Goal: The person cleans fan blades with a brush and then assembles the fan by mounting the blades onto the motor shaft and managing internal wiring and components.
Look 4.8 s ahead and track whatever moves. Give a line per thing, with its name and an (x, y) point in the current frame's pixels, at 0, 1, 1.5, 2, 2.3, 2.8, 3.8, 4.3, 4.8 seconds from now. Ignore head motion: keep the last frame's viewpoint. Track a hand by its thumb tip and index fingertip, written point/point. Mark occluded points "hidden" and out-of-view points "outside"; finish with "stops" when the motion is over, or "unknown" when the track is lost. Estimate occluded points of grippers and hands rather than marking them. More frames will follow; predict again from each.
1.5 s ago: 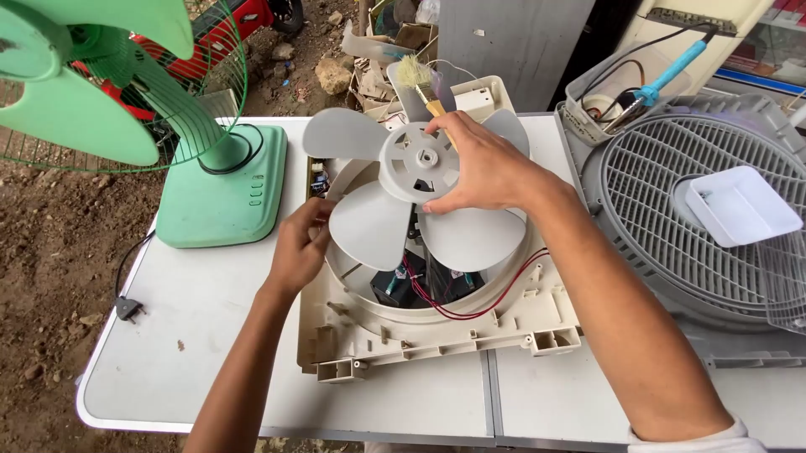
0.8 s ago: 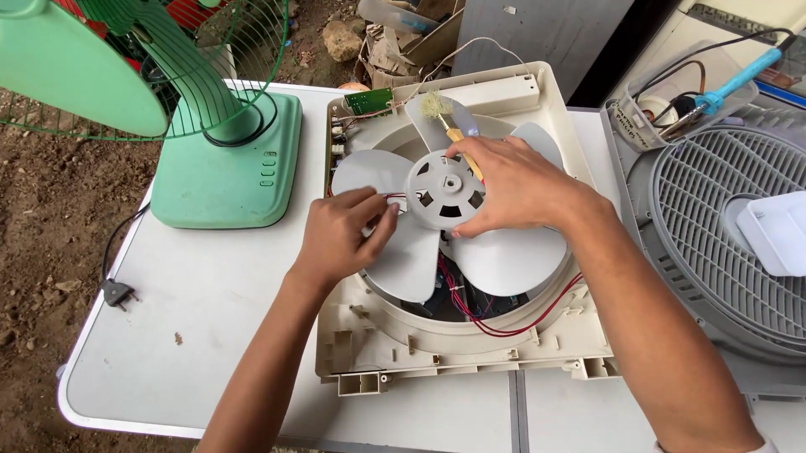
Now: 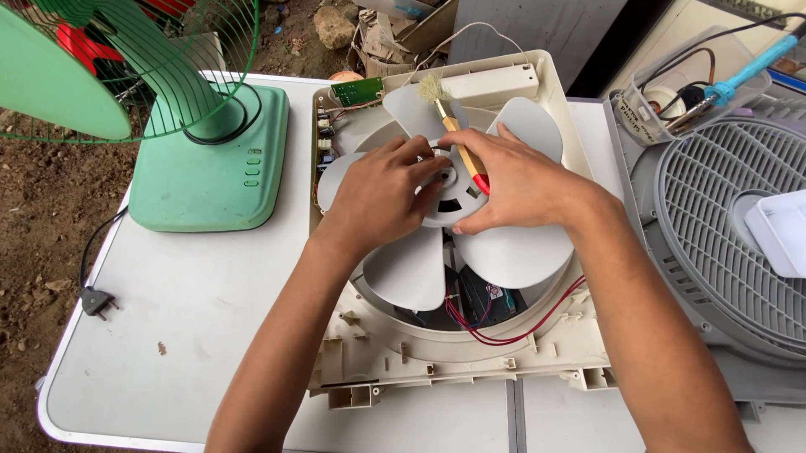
grey five-blade fan propeller: (446, 186) (449, 189) (445, 177) (444, 188) (439, 189) (449, 194) (491, 195) stops
wooden-handled paintbrush: (453, 130) (448, 136) (444, 128) (439, 140) (440, 141) (705, 114) outside stops
small white plastic tray: (785, 233) (785, 233) (785, 233) (785, 233) (785, 233) (785, 233) (781, 247) (761, 258) (759, 252)
left hand: (439, 184)/(450, 163) (420, 177)/(442, 165) (414, 181)/(441, 168) (435, 191)/(443, 178) (435, 190)/(442, 175) (433, 180)/(429, 177) (642, 252)/(649, 241) (695, 242)/(723, 202) (706, 244)/(720, 212)
right hand: (461, 241)/(446, 144) (467, 242)/(454, 155) (461, 228)/(451, 150) (455, 243)/(446, 156) (451, 233)/(449, 155) (712, 143)/(729, 120) (741, 287)/(742, 292) (724, 289)/(725, 281) (710, 275)/(699, 270)

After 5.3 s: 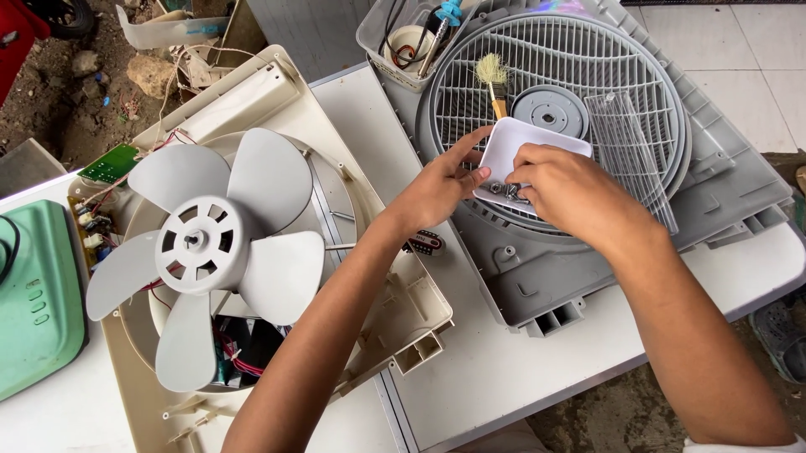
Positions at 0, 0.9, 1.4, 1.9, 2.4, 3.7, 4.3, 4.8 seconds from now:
small white plastic tray: (529, 157) (530, 158) (523, 165) (551, 147) (572, 149) stops
small metal nut: hidden hidden hidden (554, 116) hidden (188, 237) hidden hidden
small metal washer: hidden hidden hidden hidden hidden (78, 277) (107, 254) (108, 255)
left hand: (488, 167)/(491, 129) (489, 167)/(491, 137) (490, 157)/(492, 145) (515, 121)/(504, 109) (427, 122)/(444, 133) (202, 250)/(214, 212) (197, 245)/(198, 219) (184, 259)/(185, 231)
right hand: (528, 195)/(518, 191) (510, 196)/(512, 201) (512, 194)/(509, 190) (558, 120)/(549, 113) (444, 156)/(426, 144) (194, 243)/(169, 241) (201, 234)/(204, 239) (222, 235)/(235, 234)

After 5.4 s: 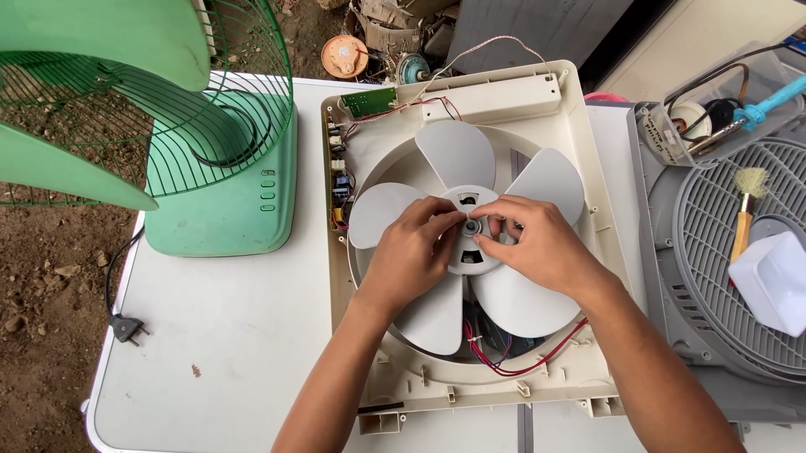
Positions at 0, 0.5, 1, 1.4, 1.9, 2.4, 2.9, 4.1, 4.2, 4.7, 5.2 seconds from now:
grey five-blade fan propeller: (469, 232) (472, 233) (482, 235) (490, 231) (498, 224) (496, 234) stops
small metal nut: hidden hidden hidden hidden (515, 207) (512, 228) (498, 232) stops
small metal washer: (471, 226) (502, 230) (502, 230) (502, 230) (502, 230) (502, 230) hidden hidden hidden hidden hidden
left hand: (453, 229)/(465, 215) (466, 251)/(444, 187) (365, 216)/(341, 202) (368, 210)/(342, 198) (348, 220)/(353, 188) (347, 240)/(364, 212) stops
right hand: (484, 238)/(472, 217) (479, 249)/(477, 218) (479, 241)/(477, 221) (520, 225)/(505, 207) (512, 215)/(512, 191) (520, 234)/(506, 212) (504, 237)/(497, 232) (563, 245)/(543, 253) (555, 252)/(519, 218) (557, 251)/(531, 252) (557, 259)/(535, 270)

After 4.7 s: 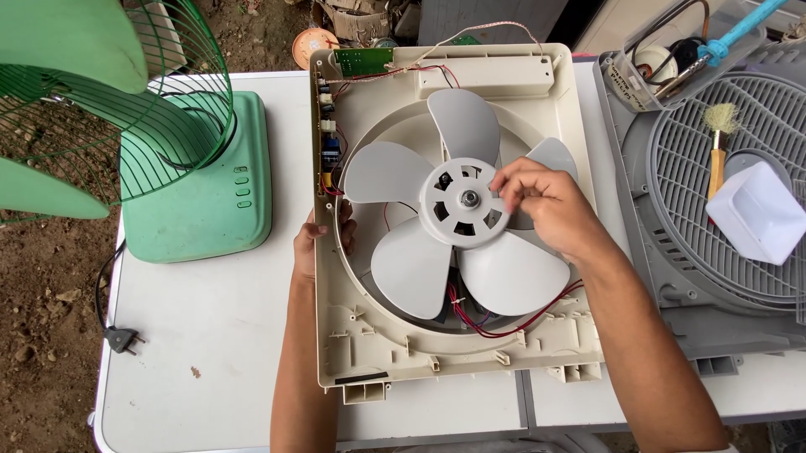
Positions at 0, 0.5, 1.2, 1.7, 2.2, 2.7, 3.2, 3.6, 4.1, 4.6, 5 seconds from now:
right hand: (528, 210)/(501, 214) (528, 217)/(507, 231) (468, 202)/(470, 203) (451, 197)/(482, 208) (452, 180)/(490, 207) (472, 200)/(486, 207) (460, 206)/(476, 194) (454, 200)/(487, 207) (465, 184)/(490, 203) (462, 201)/(482, 215) (465, 206)/(477, 200)

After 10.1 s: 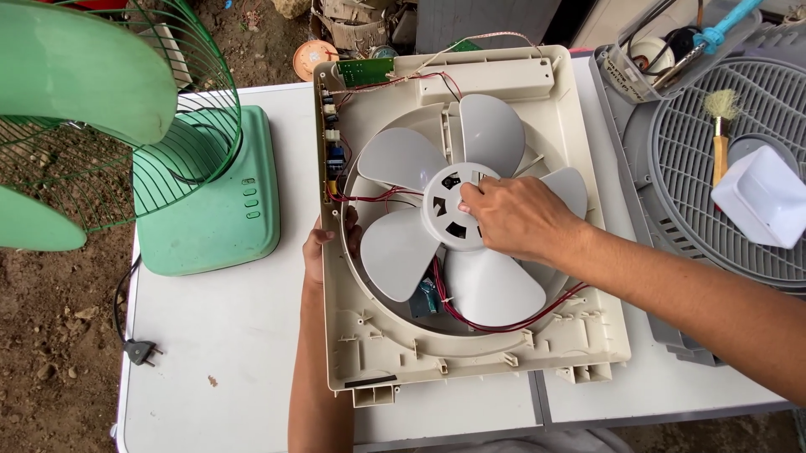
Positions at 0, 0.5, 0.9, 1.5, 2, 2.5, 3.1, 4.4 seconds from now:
left hand: (332, 239)/(342, 217) (331, 235)/(343, 213) (332, 235)/(344, 213) (332, 236)/(344, 215) (332, 236)/(343, 216) (333, 220)/(350, 211) (390, 289)/(379, 281) (447, 309)/(381, 260)
right hand: (470, 205)/(479, 210) (507, 193)/(501, 182) (473, 203)/(476, 197) (470, 204)/(483, 198) (463, 212)/(485, 199) (589, 209)/(569, 214) (631, 202)/(618, 210) (615, 225)/(638, 241)

